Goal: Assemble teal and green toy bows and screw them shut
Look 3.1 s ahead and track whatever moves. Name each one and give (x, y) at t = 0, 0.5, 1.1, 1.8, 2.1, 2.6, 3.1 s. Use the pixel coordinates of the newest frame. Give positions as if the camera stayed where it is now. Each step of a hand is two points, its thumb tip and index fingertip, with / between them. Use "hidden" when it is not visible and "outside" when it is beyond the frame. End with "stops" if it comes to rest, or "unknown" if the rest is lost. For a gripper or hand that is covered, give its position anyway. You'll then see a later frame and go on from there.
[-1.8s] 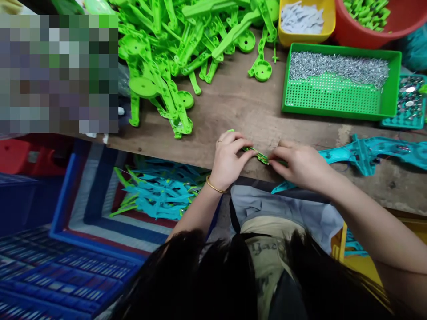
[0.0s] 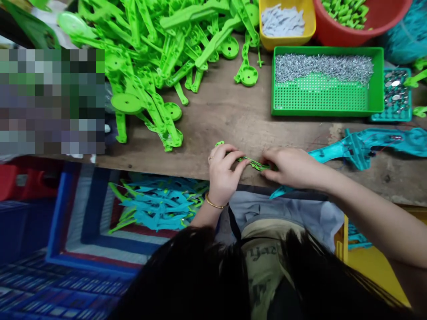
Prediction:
teal toy bow body: (356, 148) (356, 148) (356, 148) (356, 148) (356, 148) (364, 145) (368, 144)
left hand: (248, 159)/(245, 156) (247, 160)/(244, 157) (264, 182)/(270, 172) (264, 181)/(270, 172) (262, 180)/(270, 172) (314, 182)/(306, 160) (311, 182)/(304, 162)
right hand: (262, 170)/(263, 167) (263, 168)/(264, 164) (280, 173)/(280, 172) (291, 161)/(294, 163) (307, 158)/(309, 159) (310, 159)/(306, 161) (315, 153)/(313, 156)

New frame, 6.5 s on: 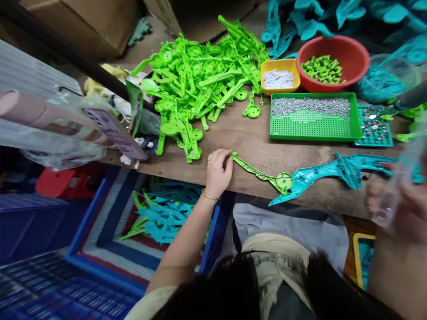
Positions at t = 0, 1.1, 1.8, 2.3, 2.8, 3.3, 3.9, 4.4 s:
clear plastic blade: (399, 178) (246, 173) (255, 180) stops
left hand: (231, 158)/(234, 153) (236, 161)/(234, 155) (215, 157)/(211, 152) (233, 118)/(226, 107) (222, 97)/(222, 93) (219, 111)/(212, 100) (216, 110)/(215, 108) (202, 63)/(201, 60)
right hand: (413, 190)/outside (260, 186)/(254, 174) (272, 185)/(275, 173) (276, 184)/(279, 170) (289, 180)/(290, 171) (287, 180)/(286, 171) (295, 181)/(295, 171) (295, 184)/(296, 174)

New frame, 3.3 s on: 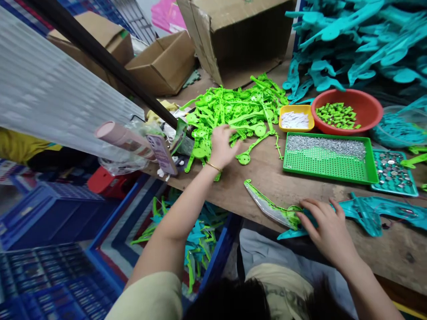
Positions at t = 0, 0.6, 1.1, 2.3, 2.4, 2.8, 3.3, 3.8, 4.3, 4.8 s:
green bow limb cover half: hidden hidden hidden hidden (222, 128) (244, 145) (266, 199) (272, 204) stops
left hand: (242, 143)/(238, 133) (240, 141)/(239, 139) (235, 107)/(234, 104) (221, 125)/(219, 119) (214, 114)/(213, 111) (217, 107)/(213, 128) (244, 168)/(243, 174) (248, 179)/(247, 182) (248, 183)/(246, 183) (260, 188)/(256, 187)
right hand: (299, 215)/(299, 204) (307, 217)/(307, 206) (307, 220)/(308, 209) (307, 213)/(308, 202) (309, 213)/(309, 202) (296, 210)/(302, 189) (282, 220)/(282, 205) (289, 222)/(286, 207) (288, 223)/(285, 209) (290, 226)/(287, 210)

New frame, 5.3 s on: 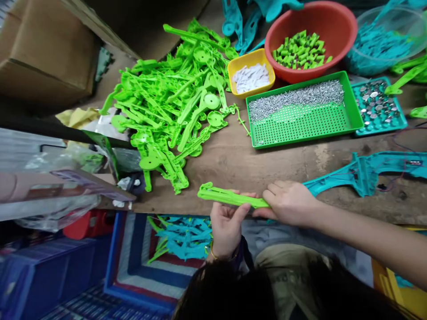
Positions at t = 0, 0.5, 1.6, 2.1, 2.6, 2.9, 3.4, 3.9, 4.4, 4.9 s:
teal toy bow body: (362, 172) (369, 170) (370, 166) (378, 166) (371, 160) (350, 162) (296, 173) (330, 174) stops
green bow limb inner half: (240, 196) (240, 196) (232, 204) (232, 198) hidden hidden hidden hidden hidden hidden
clear plastic blade: (239, 207) (236, 207) hidden hidden (242, 195) (239, 196) (228, 179) (224, 174) stops
green bow limb cover half: (240, 201) (242, 199) (235, 208) (236, 203) (247, 187) (249, 188) (241, 178) (230, 169) stops
left hand: (249, 203)/(236, 194) (210, 194)/(206, 188) (258, 205)/(254, 199) (230, 205)/(227, 196) (278, 209)/(266, 188) (275, 205)/(269, 199) (241, 197)/(234, 196) outside outside outside
right hand: (252, 214)/(267, 200) (247, 214)/(261, 198) (260, 208)/(262, 206) (237, 213)/(242, 204) (263, 180)/(273, 178) (264, 194)/(268, 174) outside unknown

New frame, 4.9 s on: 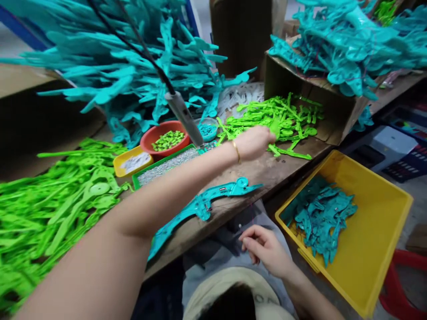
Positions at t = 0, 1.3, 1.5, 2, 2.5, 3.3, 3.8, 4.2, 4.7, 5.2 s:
teal toy bow body: (200, 206) (199, 210) (195, 215) (196, 209) (195, 205) stops
green bow limb inner half: (274, 136) (258, 183) (258, 187) (252, 180) (248, 178) (249, 175) (249, 175) (250, 172) stops
left hand: (264, 146)/(268, 148) (246, 193)/(246, 181) (239, 198)/(244, 182) (240, 196)/(240, 186) (243, 196)/(241, 187) (237, 179)/(240, 181) (241, 168)/(243, 171) (247, 168)/(250, 169) (249, 172)/(251, 172) (248, 172)/(250, 172)
right hand: (243, 239)/(241, 242) (254, 201)/(258, 189) (252, 198)/(253, 192) (251, 200)/(253, 196) (272, 201)/(264, 201) (246, 183)/(248, 168) (249, 172)/(248, 170) (252, 160)/(252, 161) (252, 161)/(252, 163) (254, 168)/(249, 165)

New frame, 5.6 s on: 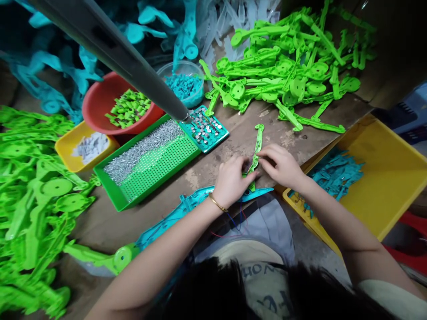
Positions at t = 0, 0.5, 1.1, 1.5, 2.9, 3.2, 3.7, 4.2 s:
left hand: (256, 172)/(251, 162) (254, 172)/(257, 164) (256, 171)/(259, 169) (256, 168)/(258, 169) stops
right hand: (261, 159)/(256, 157) (258, 166)/(255, 164) (262, 157)/(260, 156) (263, 168)/(259, 165) (263, 167)/(258, 166) (261, 156)/(258, 155) (266, 160)/(262, 154) (262, 160)/(260, 157)

